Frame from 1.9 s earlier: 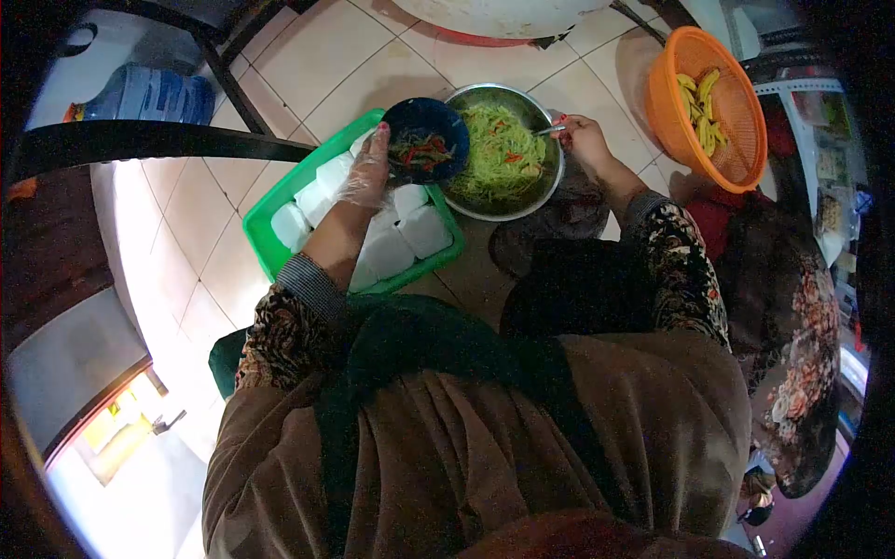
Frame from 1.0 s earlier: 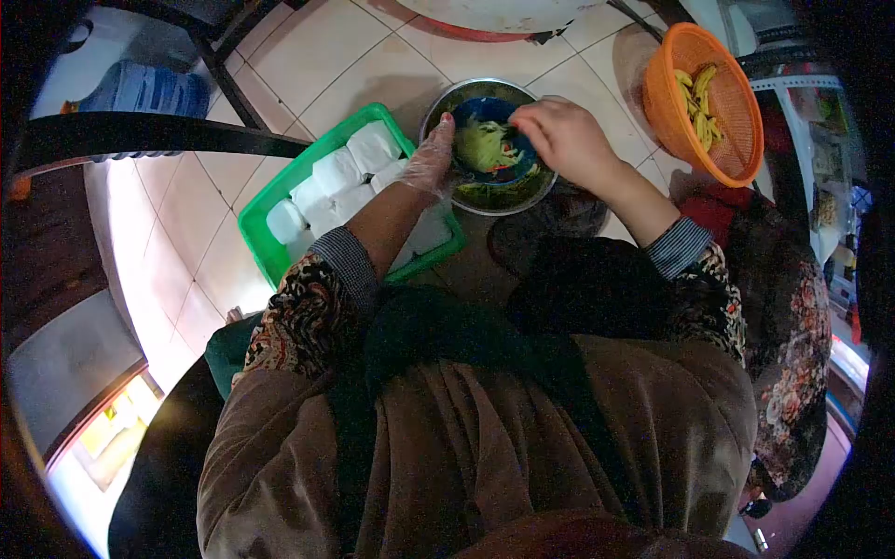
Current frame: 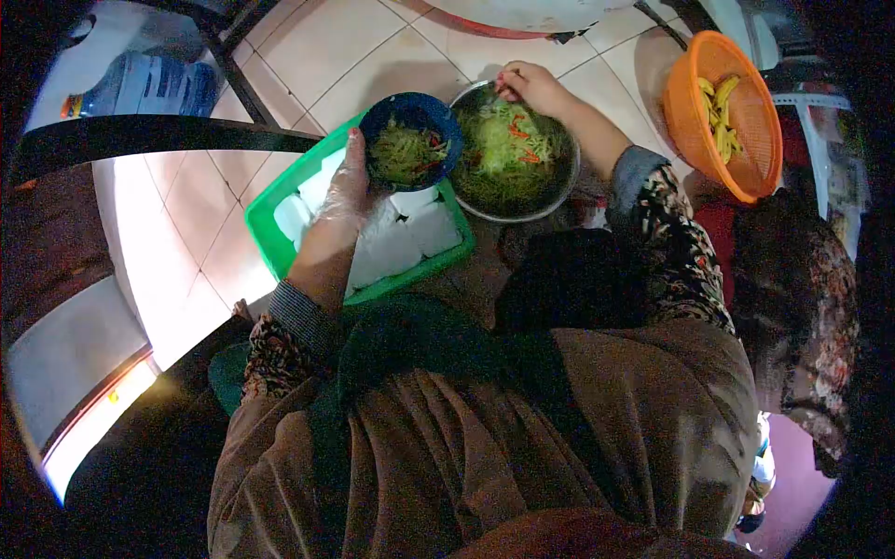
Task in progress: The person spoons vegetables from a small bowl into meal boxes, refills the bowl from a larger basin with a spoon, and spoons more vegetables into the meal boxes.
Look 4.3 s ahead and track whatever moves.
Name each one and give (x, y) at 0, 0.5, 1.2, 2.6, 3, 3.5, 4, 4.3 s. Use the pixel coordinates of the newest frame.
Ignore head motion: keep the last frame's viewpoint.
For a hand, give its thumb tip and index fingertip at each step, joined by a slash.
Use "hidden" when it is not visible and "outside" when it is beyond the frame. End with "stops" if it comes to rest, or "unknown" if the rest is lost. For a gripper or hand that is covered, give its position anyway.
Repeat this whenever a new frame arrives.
small blue bowl: (408, 141) (405, 143) (399, 140) (447, 136) (424, 125) (422, 124) (420, 124) (428, 125)
metal spoon: (495, 94) (494, 107) (514, 115) (570, 80) (549, 106) (549, 132) (551, 134) (562, 112)
left hand: (349, 130)/(386, 130) (349, 132)/(382, 133) (345, 128)/(374, 131) (396, 116)/(429, 121) (369, 110)/(403, 111) (367, 113)/(398, 113) (370, 112)/(398, 112) (379, 112)/(394, 115)
right hand: (500, 74)/(496, 82) (502, 87)/(498, 98) (518, 105)/(509, 109) (622, 52)/(607, 58) (554, 111)/(559, 114) (557, 108)/(550, 117) (561, 109)/(552, 119) (580, 83)/(570, 93)

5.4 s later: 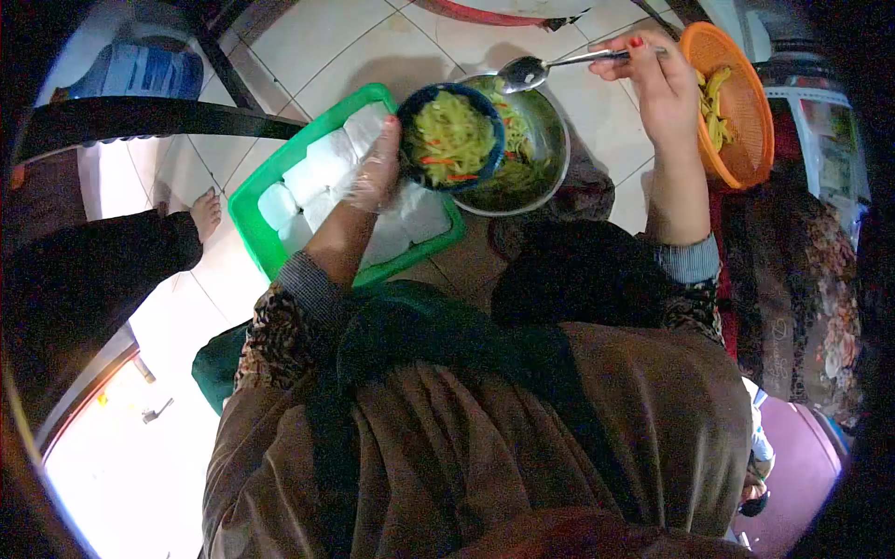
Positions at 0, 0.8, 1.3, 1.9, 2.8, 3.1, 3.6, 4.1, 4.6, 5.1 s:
small blue bowl: (449, 136) (407, 128) (405, 122) (485, 125) (815, 181) hidden hidden hidden hidden hidden
metal spoon: (562, 63) (526, 113) (539, 108) (528, 93) hidden hidden hidden hidden hidden hidden
left hand: (390, 116)/(426, 120) (347, 117)/(384, 114) (351, 115)/(376, 111) (428, 102)/(463, 107) unknown
right hand: (632, 41)/(608, 40) (536, 93)/(526, 102) (556, 82)/(547, 91) (549, 60)/(540, 72) unknown

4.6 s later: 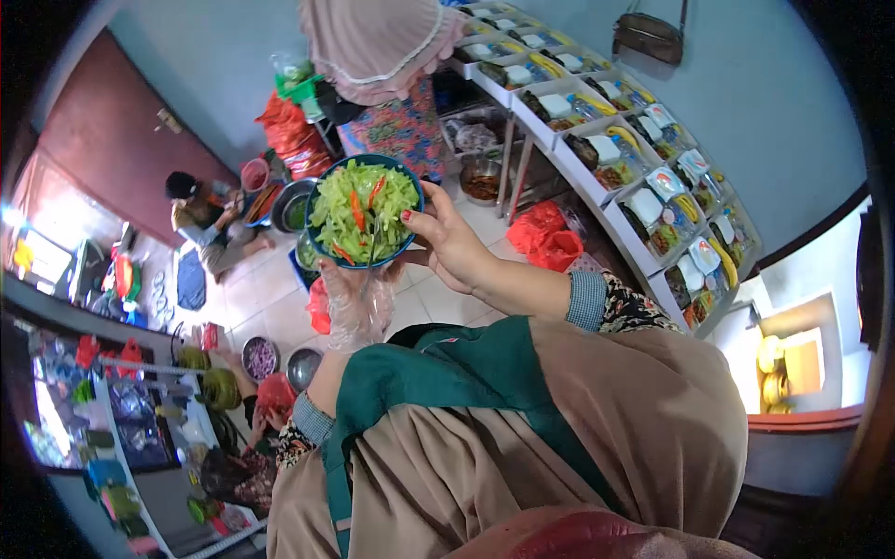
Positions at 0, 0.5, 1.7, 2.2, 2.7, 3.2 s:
small blue bowl: (365, 211) (407, 131) (497, 80) (506, 79) (508, 70) (504, 66)
metal spoon: (373, 240) (399, 152) (514, 35) (524, 50) (538, 44) (527, 56)
left hand: (317, 260)/(357, 219) (374, 134)/(403, 129) (478, 68)/(497, 78) (487, 69)/(502, 78) (491, 62)/(505, 71) (489, 55)/(504, 70)
right hand: (405, 214)/(410, 185) (453, 151)/(462, 133) (535, 23)/(529, 28) (559, 37)/(551, 44) (556, 35)/(557, 34) (545, 46)/(544, 47)

